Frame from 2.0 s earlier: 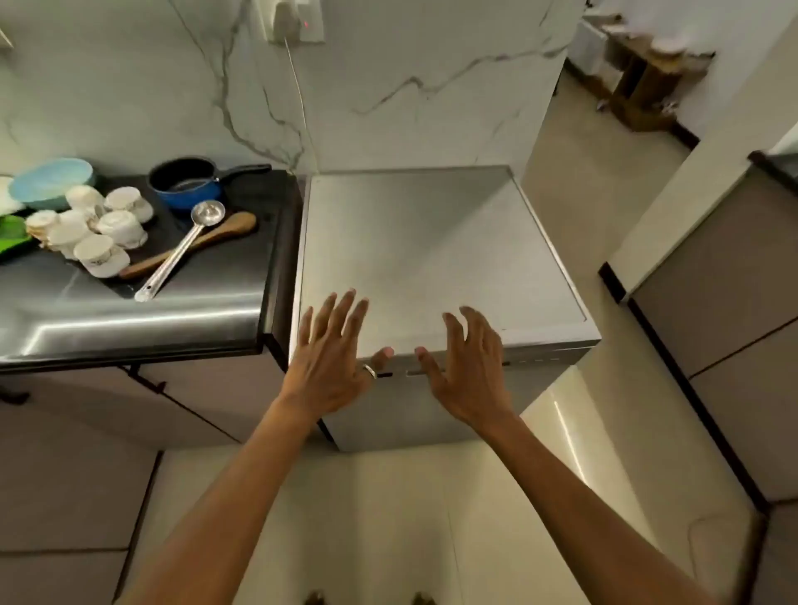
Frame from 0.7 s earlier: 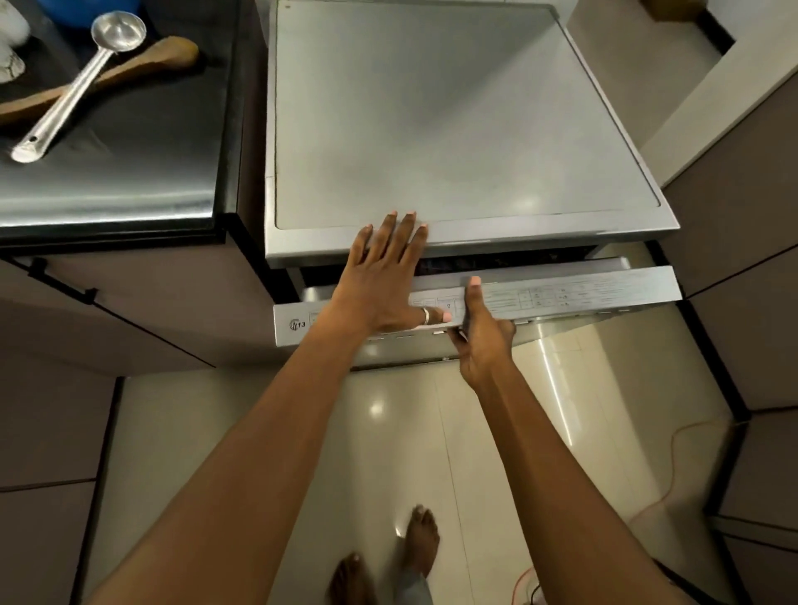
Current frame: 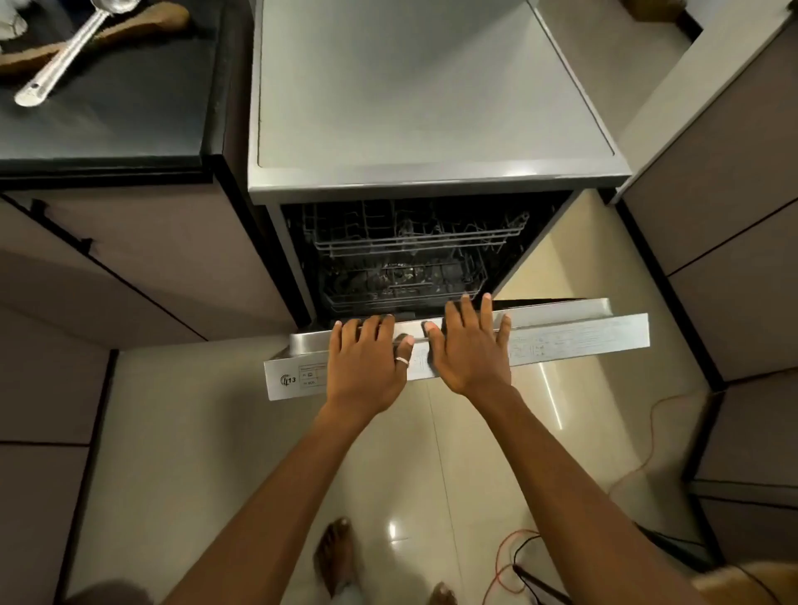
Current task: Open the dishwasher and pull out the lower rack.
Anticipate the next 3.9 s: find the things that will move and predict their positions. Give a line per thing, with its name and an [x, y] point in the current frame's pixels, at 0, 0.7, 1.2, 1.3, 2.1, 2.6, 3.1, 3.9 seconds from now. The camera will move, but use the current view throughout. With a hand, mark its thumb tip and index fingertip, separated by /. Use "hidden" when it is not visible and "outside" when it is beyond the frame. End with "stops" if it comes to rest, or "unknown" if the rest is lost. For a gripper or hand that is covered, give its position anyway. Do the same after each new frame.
silver dishwasher door: [455, 343] [439, 426] [428, 428] [427, 430] [420, 419] [421, 423] [417, 430] [417, 430]
left hand: [405, 339]/[387, 322] [414, 488]/[401, 487] [408, 526]/[399, 526] [408, 526]/[399, 527] [391, 538]/[396, 532] [404, 536]/[393, 524] [386, 382]/[369, 354] [387, 248]/[377, 243]
right hand: [431, 322]/[450, 299] [454, 477]/[457, 489] [437, 521]/[442, 523] [435, 521]/[440, 527] [425, 524]/[430, 521] [423, 514]/[428, 504] [404, 364]/[411, 348] [429, 248]/[431, 237]

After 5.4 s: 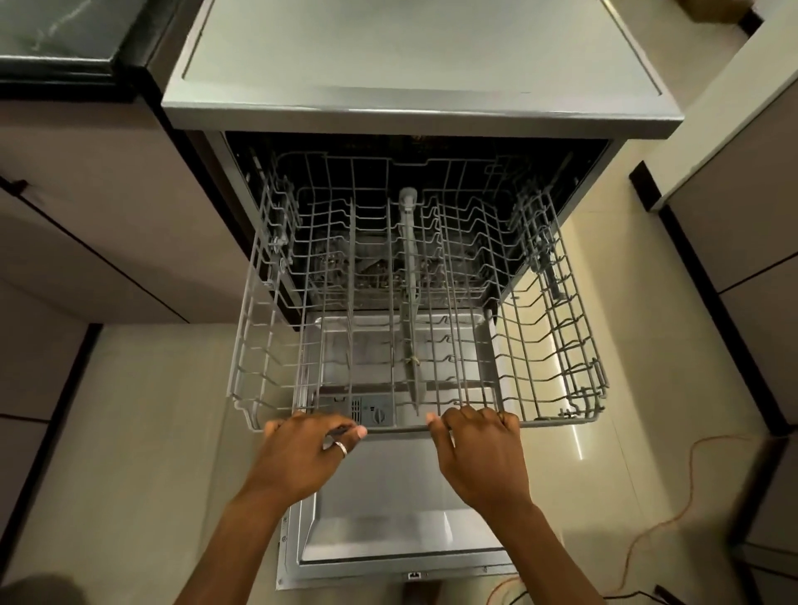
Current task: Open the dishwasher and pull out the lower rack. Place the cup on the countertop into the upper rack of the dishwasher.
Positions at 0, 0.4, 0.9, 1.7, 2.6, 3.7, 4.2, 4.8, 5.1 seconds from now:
upper wire dishwasher rack: [411, 299] [414, 314] [417, 323] [410, 303] stops
white teacup with branch pattern: hidden hidden hidden outside outside outside outside outside [389, 286]
white teacup with gold-ringed base: hidden hidden hidden outside outside outside outside outside [279, 286]
left hand: [360, 424]/[360, 427] [363, 462]/[355, 461] [331, 496]/[317, 451] unknown
right hand: [435, 414]/[444, 437] [439, 448]/[448, 469] [443, 484]/[452, 463] unknown

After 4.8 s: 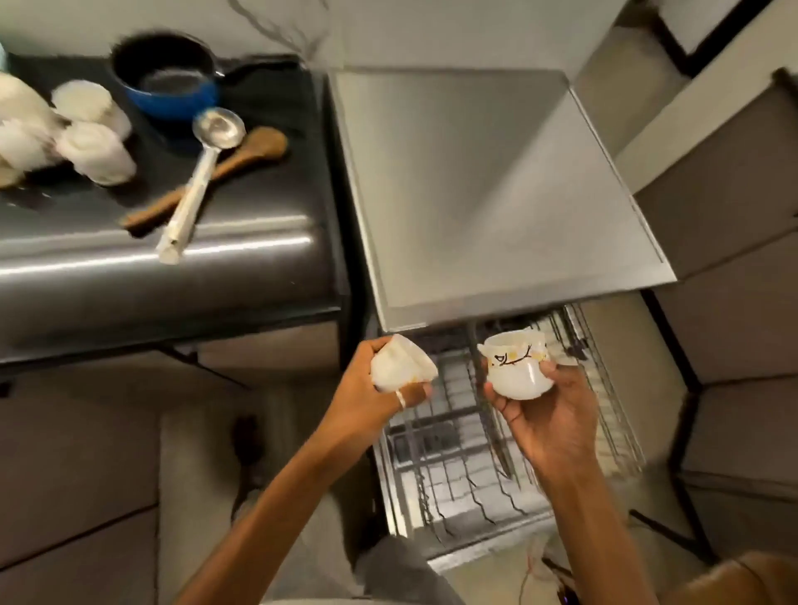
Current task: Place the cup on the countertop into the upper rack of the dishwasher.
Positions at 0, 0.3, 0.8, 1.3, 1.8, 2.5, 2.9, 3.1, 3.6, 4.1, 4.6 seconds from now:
white teacup with branch pattern: [517, 364] [568, 452] [515, 473] [502, 477] [501, 478] [500, 486] stops
white teacup with gold-ringed base: [401, 364] [493, 450] [486, 488] [478, 485] [479, 488] [475, 494] stops
white cup with floral pattern: [27, 143] [27, 143] [27, 143] [27, 143] [27, 143] [27, 143] [27, 143] [27, 143] [37, 141] [65, 144] [100, 166]
white teacup with branch pattern: [97, 153] [97, 153] [97, 153] [97, 153] [97, 153] [97, 153] [97, 153] [97, 153] [98, 151] [114, 158] [183, 152]
left hand: [430, 391]/[405, 343] [504, 478]/[483, 433] [498, 506]/[483, 467] [491, 498]/[470, 462] [492, 507]/[467, 465] [456, 438]/[426, 407] [230, 325]/[203, 306] [90, 261]/[68, 249] [14, 173]/outside [42, 165]/[9, 122] [96, 180]/[43, 128]
right hand: [534, 367]/[518, 343] [562, 456]/[580, 439] [505, 489]/[521, 455] [492, 487]/[509, 454] [495, 494]/[506, 453] [467, 420]/[471, 406] [258, 310]/[265, 301] [126, 253]/[142, 240] [55, 161]/[86, 117] [74, 167]/[88, 109] [121, 115]/[183, 120]

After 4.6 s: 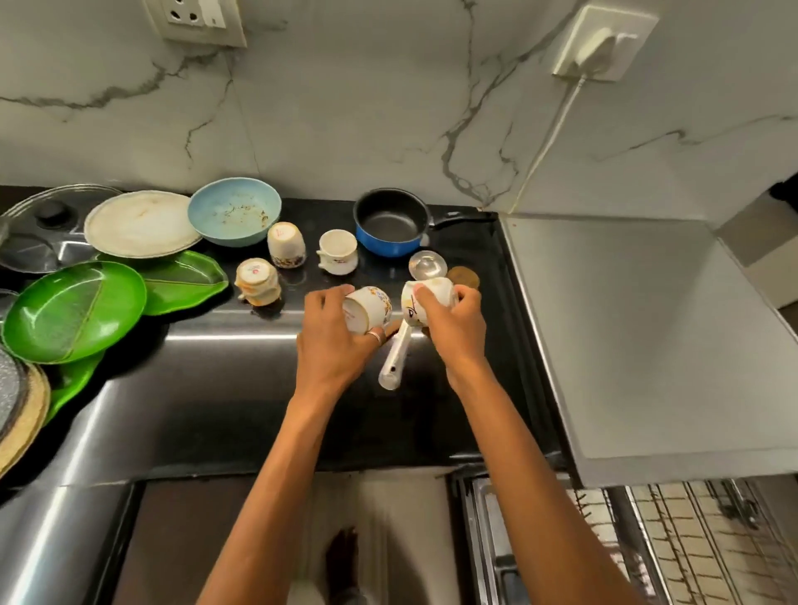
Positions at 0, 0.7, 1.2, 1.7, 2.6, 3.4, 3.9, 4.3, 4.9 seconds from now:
white cup with floral pattern: [367, 309] outside outside outside stops
white teacup with branch pattern: [426, 301] outside outside outside outside outside hidden hidden hidden
left hand: [382, 331]/[350, 287] outside outside outside/[626, 592] outside/[622, 592] outside/[629, 596] outside/[620, 569] [399, 460]/[385, 450] [283, 285]/[258, 251]
right hand: [418, 285]/[448, 283] outside outside outside/[667, 595] outside outside/[702, 601] [683, 584]/[669, 565] [481, 464]/[480, 468] [331, 316]/[335, 314]

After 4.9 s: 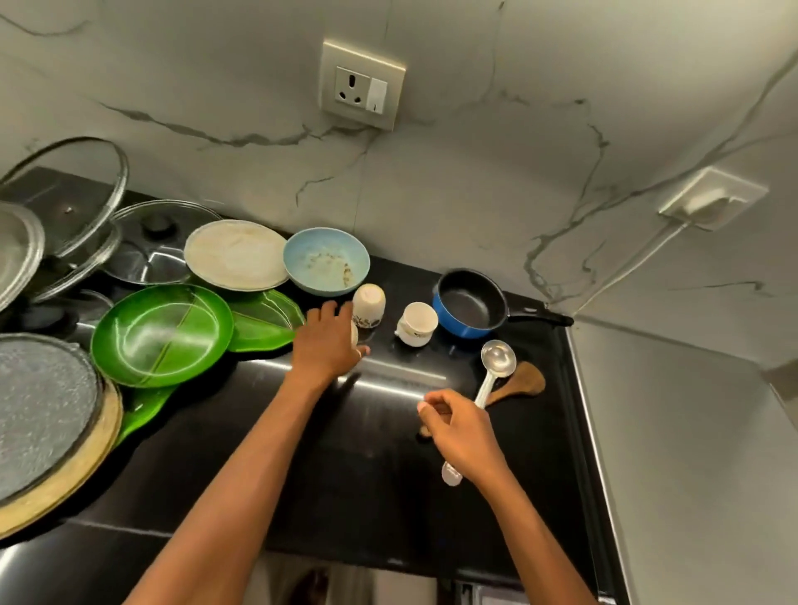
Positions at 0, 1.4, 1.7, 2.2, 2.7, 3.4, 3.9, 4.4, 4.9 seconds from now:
white cup with orange stains: [345, 334] [493, 471] outside outside outside outside stops
white teacup with branch pattern: [416, 324] [610, 548] outside outside outside outside outside hidden hidden
left hand: [365, 350]/[346, 310] [480, 438]/[497, 446] outside outside outside outside outside outside [381, 375]/[363, 365]
right hand: [421, 402]/[421, 399] [637, 546]/[590, 523] outside outside outside outside outside outside [511, 461]/[509, 447]

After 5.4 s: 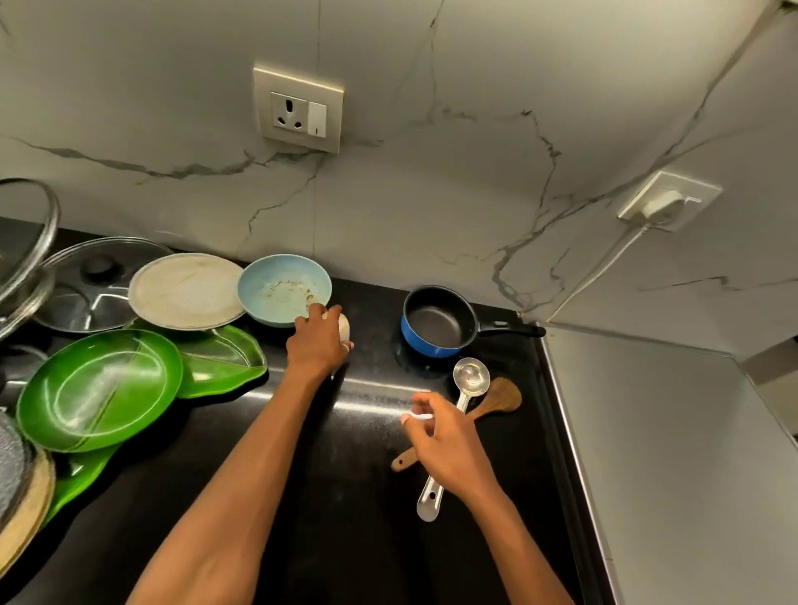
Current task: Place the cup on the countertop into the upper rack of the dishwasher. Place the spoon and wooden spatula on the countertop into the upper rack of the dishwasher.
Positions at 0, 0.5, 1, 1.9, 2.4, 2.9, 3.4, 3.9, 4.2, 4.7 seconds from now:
tall white patterned cup: [338, 328] [393, 381] [548, 478] outside outside outside outside outside outside hidden
left hand: [350, 344]/[337, 309] [405, 397]/[388, 348] [538, 443]/[519, 411] outside outside outside outside outside [546, 557]/[533, 526] [455, 486]/[429, 464]
right hand: [406, 412]/[412, 395] [375, 418]/[413, 349] [522, 478]/[560, 451] outside outside outside outside outside [622, 603]/[624, 584] [509, 517]/[519, 495]

